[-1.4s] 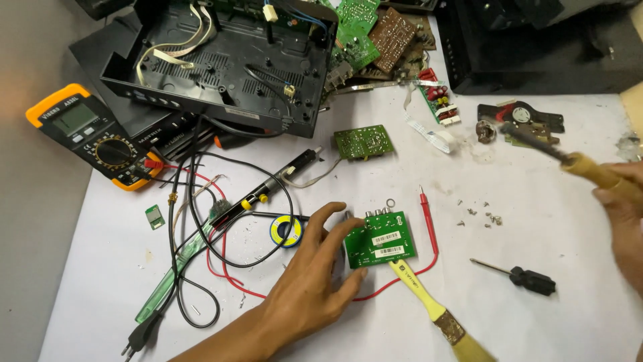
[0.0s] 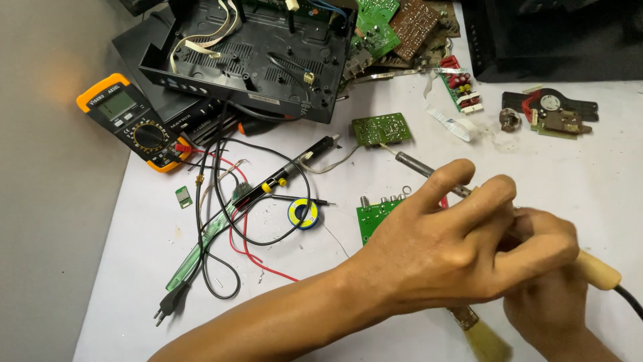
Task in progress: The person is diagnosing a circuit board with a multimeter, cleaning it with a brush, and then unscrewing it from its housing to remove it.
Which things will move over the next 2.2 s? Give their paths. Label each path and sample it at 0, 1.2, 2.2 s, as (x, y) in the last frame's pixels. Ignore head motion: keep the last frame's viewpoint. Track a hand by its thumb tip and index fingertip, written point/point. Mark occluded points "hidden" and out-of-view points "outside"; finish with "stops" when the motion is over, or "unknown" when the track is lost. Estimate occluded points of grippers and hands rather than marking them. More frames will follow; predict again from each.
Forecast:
soldering iron with wooden handle: (507, 223) (474, 239) (476, 236)
left hand: (496, 223)/(530, 239) (376, 245)/(353, 196) (375, 244)/(353, 194)
right hand: (498, 245)/(515, 236) (486, 240)/(501, 238) (491, 232)/(496, 234)

